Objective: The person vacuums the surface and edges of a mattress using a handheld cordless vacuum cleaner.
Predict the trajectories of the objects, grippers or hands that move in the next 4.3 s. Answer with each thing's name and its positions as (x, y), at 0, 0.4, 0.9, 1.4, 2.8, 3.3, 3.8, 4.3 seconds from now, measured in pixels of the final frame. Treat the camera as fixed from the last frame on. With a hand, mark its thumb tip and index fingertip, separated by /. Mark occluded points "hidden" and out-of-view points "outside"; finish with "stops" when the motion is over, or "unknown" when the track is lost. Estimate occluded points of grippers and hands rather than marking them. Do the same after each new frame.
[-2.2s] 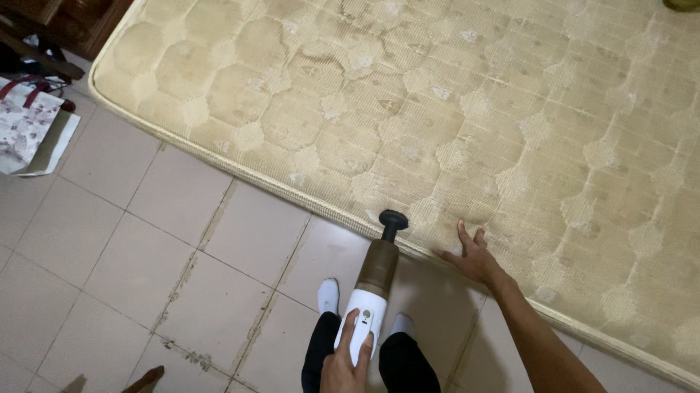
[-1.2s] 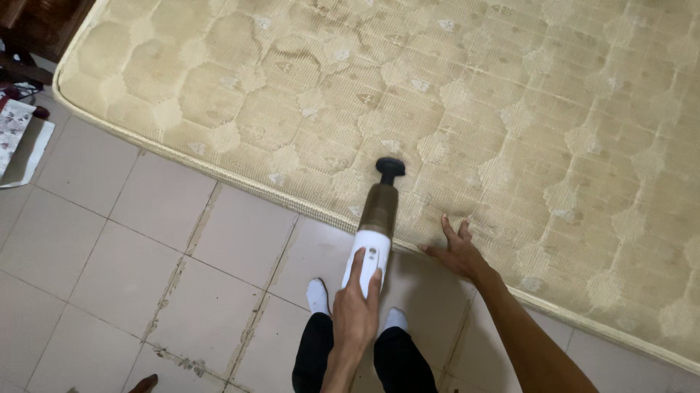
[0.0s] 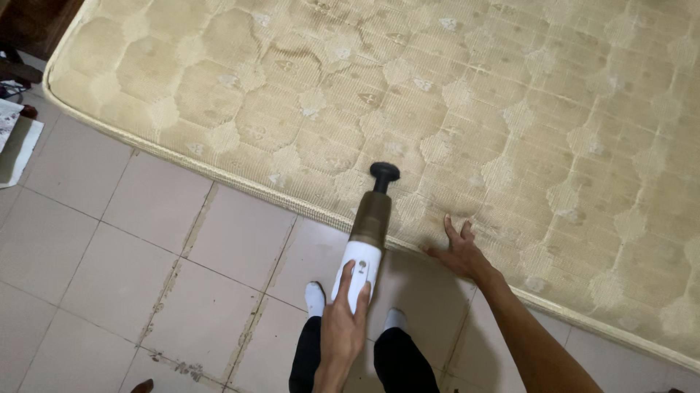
white and brown handheld vacuum cleaner: (365, 243) (349, 278) (345, 282) (354, 223) (334, 254) (321, 285) (320, 248) (337, 186)
left hand: (364, 283)/(349, 258) (345, 328)/(331, 300) (341, 332)/(328, 304) (352, 265)/(337, 244) (329, 297)/(316, 274) (315, 333)/(303, 308) (314, 291)/(303, 268) (335, 221)/(320, 203)

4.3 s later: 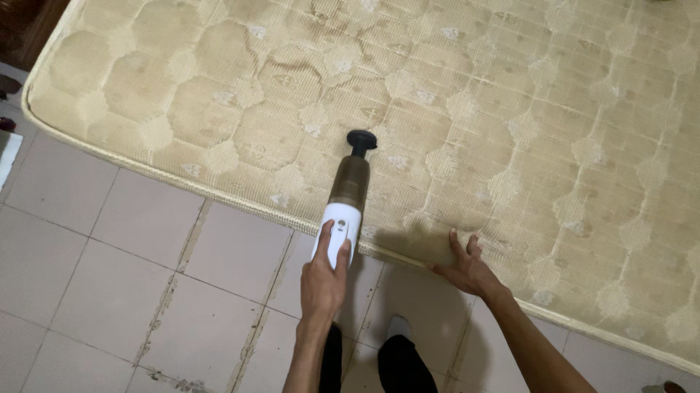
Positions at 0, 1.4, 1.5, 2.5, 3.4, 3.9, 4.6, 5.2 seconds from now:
white and brown handheld vacuum cleaner: (345, 204) (312, 271) (308, 287) (304, 356) (313, 265) (203, 204) (149, 187) (203, 243)
left hand: (344, 242)/(327, 221) (307, 319)/(294, 292) (303, 334)/(290, 305) outside/(289, 364) outside/(237, 388) (237, 383)/(228, 360) (194, 333)/(192, 323) (199, 332)/(193, 320)
right hand: (428, 267)/(454, 230) (432, 265)/(458, 235) (432, 266)/(459, 239) outside (336, 299)/(338, 306) (228, 239)/(252, 226) (170, 202)/(201, 206) (215, 253)/(246, 259)

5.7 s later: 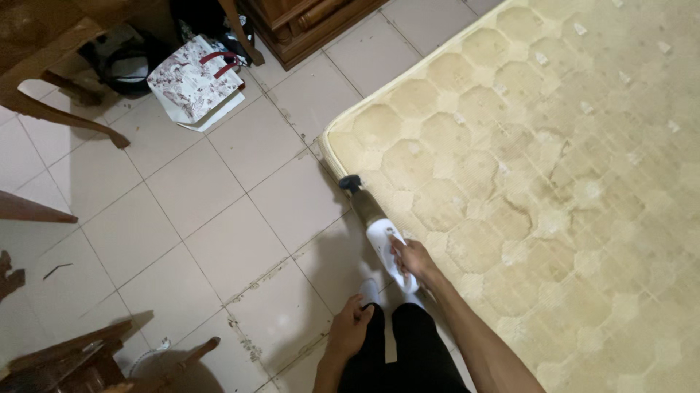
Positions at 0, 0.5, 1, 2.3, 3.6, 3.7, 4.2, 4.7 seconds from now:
white and brown handheld vacuum cleaner: (378, 226) (393, 256) (405, 277) (396, 264) (391, 275) (395, 279) (381, 254) (396, 276)
left hand: (371, 309)/(362, 296) (376, 309)/(367, 297) (384, 309)/(376, 296) (382, 310)/(375, 297) (379, 305)/(383, 280) (383, 310)/(387, 285) (367, 303)/(363, 278) (367, 306)/(361, 285)
right hand: (393, 237)/(393, 255) (409, 270)/(409, 286) (420, 296)/(424, 304) (405, 285)/(419, 286) (400, 295)/(411, 300) (404, 300)/(412, 307) (392, 270)/(392, 286) (407, 294)/(409, 313)

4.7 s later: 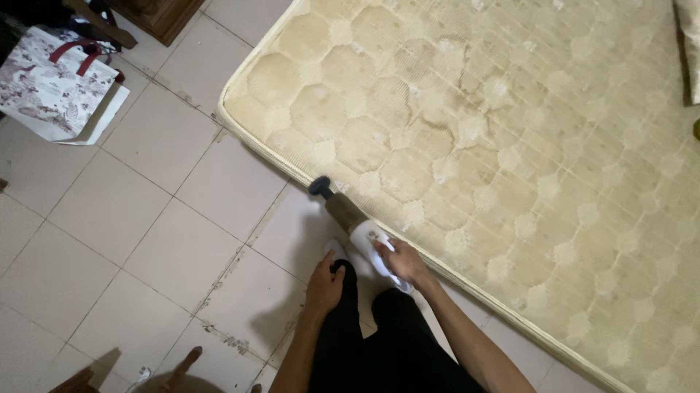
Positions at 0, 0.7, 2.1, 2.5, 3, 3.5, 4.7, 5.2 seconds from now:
white and brown handheld vacuum cleaner: (361, 229) (378, 240) (396, 249) (376, 232) (370, 226) (410, 254) (408, 252) (392, 243)
left hand: (343, 268)/(332, 250) (352, 275)/(345, 262) (359, 274)/(352, 263) (361, 277)/(354, 265) (360, 276)/(353, 264) (373, 279)/(366, 267) (390, 284)/(383, 264) (399, 288)/(391, 262)
right hand: (377, 242)/(384, 259) (393, 254)/(399, 269) (410, 267)/(419, 275) (386, 252)/(396, 250) (382, 244)/(392, 242) (425, 274)/(431, 273) (420, 273)/(427, 268) (399, 260)/(408, 261)

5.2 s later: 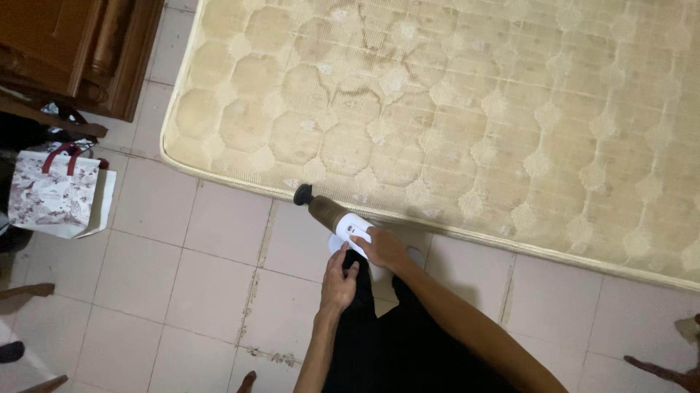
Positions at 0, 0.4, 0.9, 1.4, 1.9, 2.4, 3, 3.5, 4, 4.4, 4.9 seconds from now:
white and brown handheld vacuum cleaner: (343, 224) (371, 230) (379, 234) (397, 240) (397, 239) (393, 233) (419, 248) (400, 242) (436, 262) (414, 269) (390, 277)
left hand: (357, 264)/(345, 242) (365, 262)/(355, 243) (387, 262)/(377, 242) (397, 268)/(387, 250) (398, 274)/(387, 256) (394, 277)/(383, 260) (402, 283)/(390, 267) (407, 287)/(395, 270) (427, 291)/(418, 275) (423, 298)/(416, 290) (392, 298)/(380, 303)
right hand: (353, 238)/(368, 236) (386, 244)/(396, 242) (391, 248)/(404, 246) (412, 253)/(421, 251) (409, 253)/(421, 250) (404, 245)/(417, 243) (431, 262)/(441, 260) (412, 255)/(424, 251) (450, 279)/(456, 281) (425, 282)/(415, 297) (400, 287)/(378, 297)

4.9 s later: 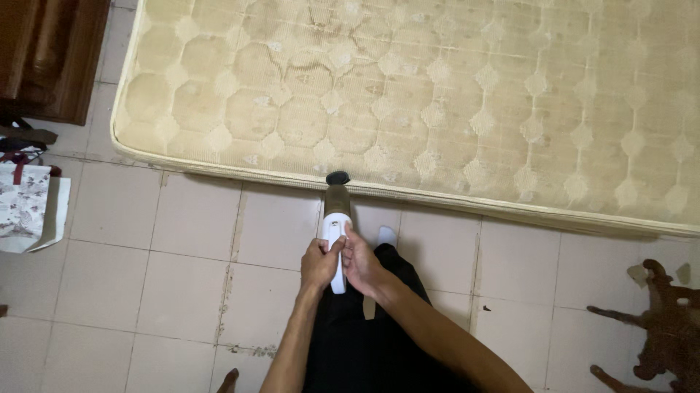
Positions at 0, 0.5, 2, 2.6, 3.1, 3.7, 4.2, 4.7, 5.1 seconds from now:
white and brown handheld vacuum cleaner: (337, 222) (321, 223) (339, 223) (376, 223) (361, 226) (356, 222) (384, 227) (363, 226) (359, 224)
left hand: (340, 242)/(331, 250) (321, 250)/(311, 251) (343, 246)/(329, 235) (385, 247)/(366, 233) (364, 249)/(348, 236) (367, 247)/(348, 234) (389, 254)/(372, 238) (363, 251)/(348, 238) (367, 249)/(349, 236)
right hand: (345, 227)/(326, 242) (371, 249)/(365, 256) (448, 257)/(434, 266) (462, 260)/(446, 269) stops

